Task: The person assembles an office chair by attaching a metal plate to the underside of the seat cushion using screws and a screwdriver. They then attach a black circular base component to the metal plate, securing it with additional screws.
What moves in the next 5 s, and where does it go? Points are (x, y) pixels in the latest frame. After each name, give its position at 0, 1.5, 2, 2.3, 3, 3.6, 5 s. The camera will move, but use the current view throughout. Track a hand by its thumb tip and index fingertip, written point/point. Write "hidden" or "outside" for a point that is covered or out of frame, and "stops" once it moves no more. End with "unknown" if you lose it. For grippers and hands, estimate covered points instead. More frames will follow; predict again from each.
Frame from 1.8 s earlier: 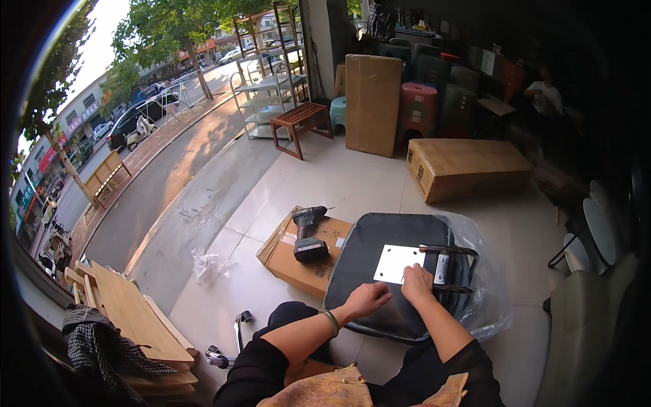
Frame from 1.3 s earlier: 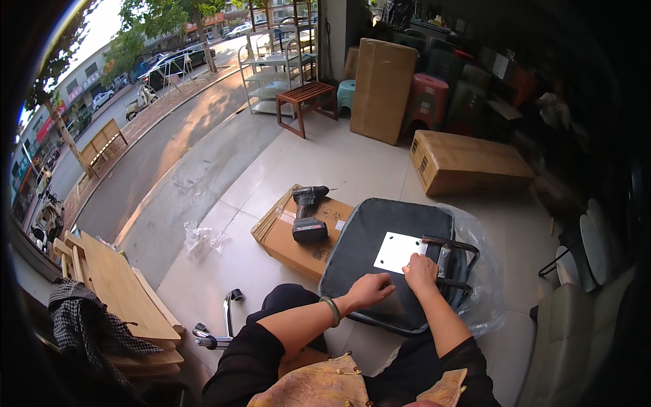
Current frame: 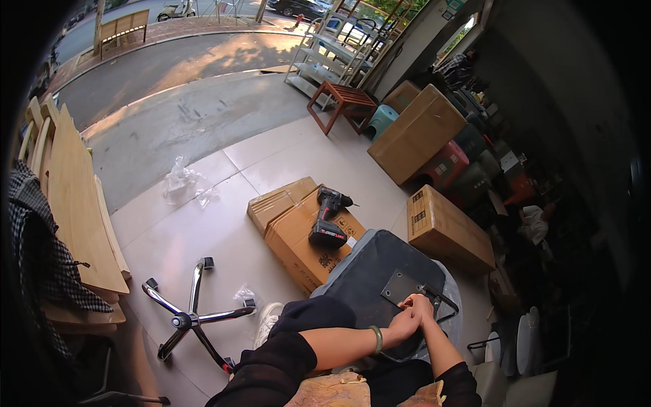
small silver screw: hidden (433, 324) (438, 303) stops
left hand: (420, 313)/(417, 318) (391, 322)/(390, 325) (403, 317)/(400, 317) (414, 317)/(409, 312) (410, 318)/(405, 315) (408, 319)/(402, 311) (413, 325)/(405, 316)
right hand: (404, 308)/(407, 306) (435, 322)/(433, 326) (441, 304)/(441, 305) (441, 303)/(440, 305) (437, 302)/(439, 305) (438, 316)/(439, 317) (430, 317)/(434, 322)

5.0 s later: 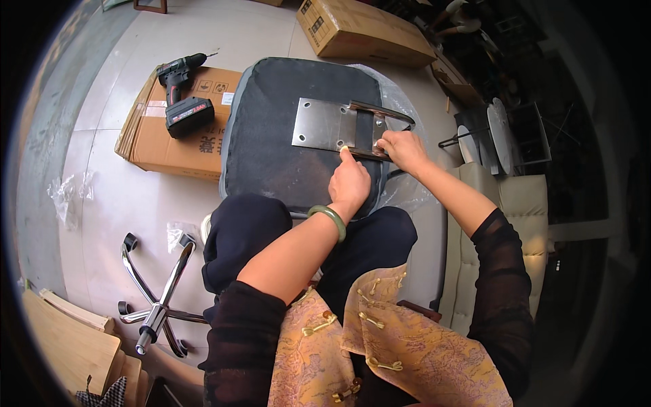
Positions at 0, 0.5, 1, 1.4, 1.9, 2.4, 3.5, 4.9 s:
black round chair mechanism with lever: hidden hidden hidden hidden hidden hidden (333, 294) (358, 118)
left hand: (360, 163)/(345, 153) (362, 164)/(346, 155) (363, 163)/(348, 156) (345, 164)/(337, 157) (313, 145)/(321, 142) (176, 277)/(183, 276) (245, 104)/(249, 109) (342, 151)/(343, 171)
right hand: (380, 142)/(388, 146) (382, 140)/(389, 142) (381, 143)/(393, 145) (399, 122)/(402, 129) (369, 130)/(374, 136) (393, 129)/(383, 136) (361, 283)/(358, 284) (484, 181)/(470, 169)

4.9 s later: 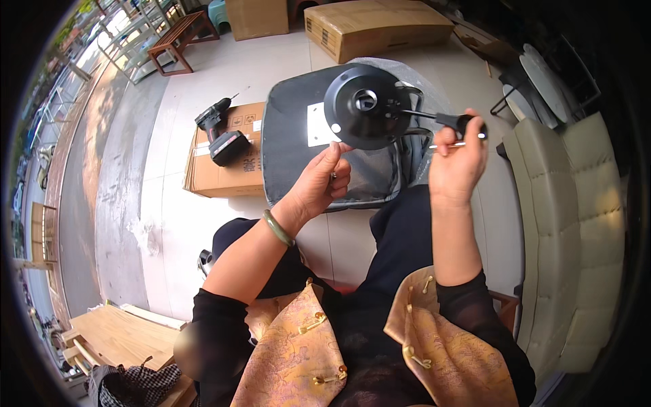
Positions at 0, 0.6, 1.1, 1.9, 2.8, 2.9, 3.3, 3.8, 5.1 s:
black round chair mechanism with lever: (367, 106) (328, 125) (336, 129) (346, 120) (349, 117) stops
thin silver hex tool: (450, 146) hidden hidden (351, 117) (362, 126) (360, 126) (357, 128) (356, 133) (360, 137)
left hand: (327, 138)/(341, 155) (307, 122)/(301, 124) (307, 116)/(322, 118) (323, 109)/(331, 113) (338, 114)/(337, 111) stops
right hand: (481, 116)/(465, 110) (333, 172)/(329, 178) (341, 174)/(341, 180) (343, 121)/(339, 117) (360, 137)/(359, 132) (361, 137)/(360, 131) (359, 139)/(360, 133) (358, 133)/(359, 129) (356, 134)/(364, 128)

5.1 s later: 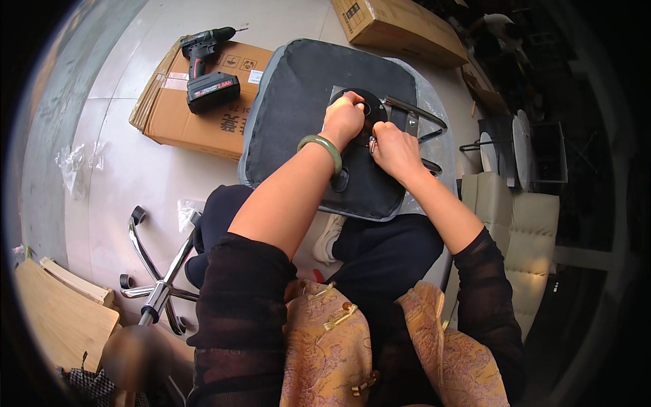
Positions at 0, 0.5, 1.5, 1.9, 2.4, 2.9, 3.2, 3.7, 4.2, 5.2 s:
thin silver hex tool: (372, 143) (369, 143) (352, 135) (361, 123) (371, 111) (380, 101) stops
small silver screw: hidden hidden (343, 124) (393, 104) (379, 105) (377, 106) (376, 106) (376, 107) (375, 106) hidden
left hand: (359, 105)/(359, 102) (359, 103)/(361, 101) (337, 99)/(354, 106) (359, 119)/(352, 98) stops
right hand: (371, 138)/(381, 136) (368, 136)/(378, 136) (352, 127)/(356, 122) (397, 102)/(396, 104) (382, 103)/(378, 103) (382, 99)/(381, 97) (378, 101)/(376, 99) (382, 103)/(379, 101) stops

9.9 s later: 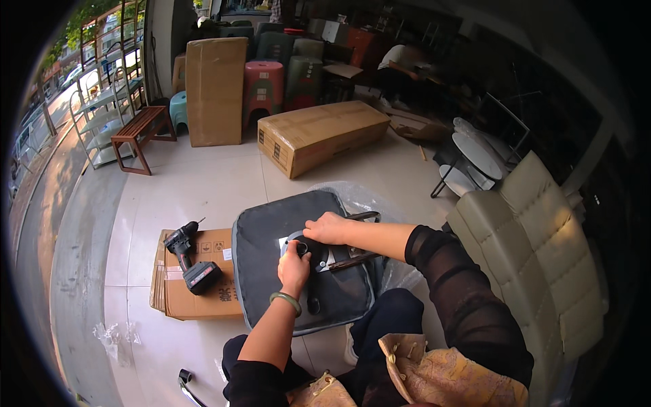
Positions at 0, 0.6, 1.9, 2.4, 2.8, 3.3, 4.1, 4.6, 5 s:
thin silver hex tool: hidden (305, 118) (305, 211) hidden hidden hidden hidden (312, 230) (282, 231)
left hand: (308, 254)/(297, 244) (308, 254)/(297, 243) (310, 249)/(296, 247) (308, 251)/(295, 246) (308, 251)/(295, 246) (308, 251)/(296, 246) (309, 251)/(295, 246) (280, 254)/(278, 246) (281, 238)/(276, 226)
right hand: (314, 236)/(313, 233) (305, 119)/(308, 100) (301, 208)/(307, 204) (316, 235)/(314, 231) (315, 239)/(315, 234) (315, 237)/(315, 232) (315, 237)/(315, 232) (309, 228)/(310, 225) (278, 233)/(273, 232)

